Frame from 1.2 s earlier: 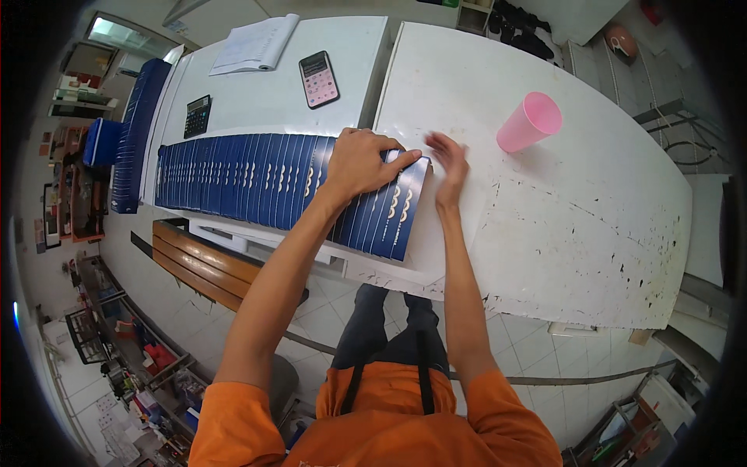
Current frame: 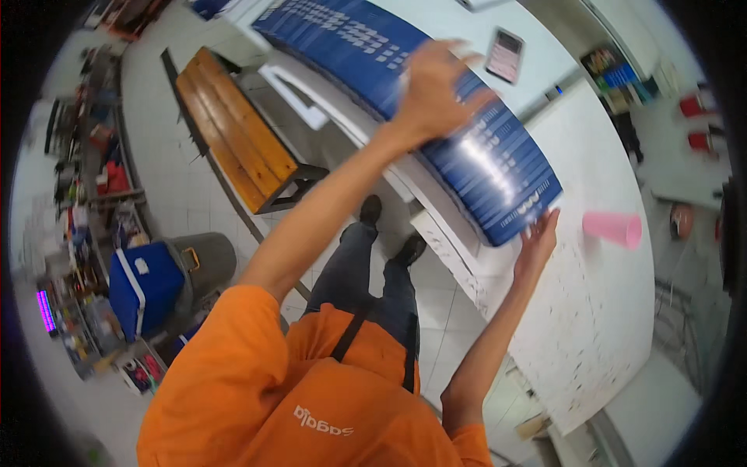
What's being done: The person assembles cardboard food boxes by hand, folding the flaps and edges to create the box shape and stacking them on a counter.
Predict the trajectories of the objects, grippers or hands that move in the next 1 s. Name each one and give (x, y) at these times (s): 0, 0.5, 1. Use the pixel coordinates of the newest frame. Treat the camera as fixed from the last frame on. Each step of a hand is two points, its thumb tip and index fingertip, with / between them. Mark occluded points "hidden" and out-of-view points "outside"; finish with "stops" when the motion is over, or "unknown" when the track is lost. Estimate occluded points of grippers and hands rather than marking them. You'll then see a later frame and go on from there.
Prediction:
long stack of nested blue cardboard boxes: (414, 99) (394, 74) (260, 6)
left hand: (482, 89)/(469, 56) (262, 33)/(270, 41) (151, 108)/(168, 95)
right hand: (555, 205)/(542, 197) (542, 203)/(559, 197) outside

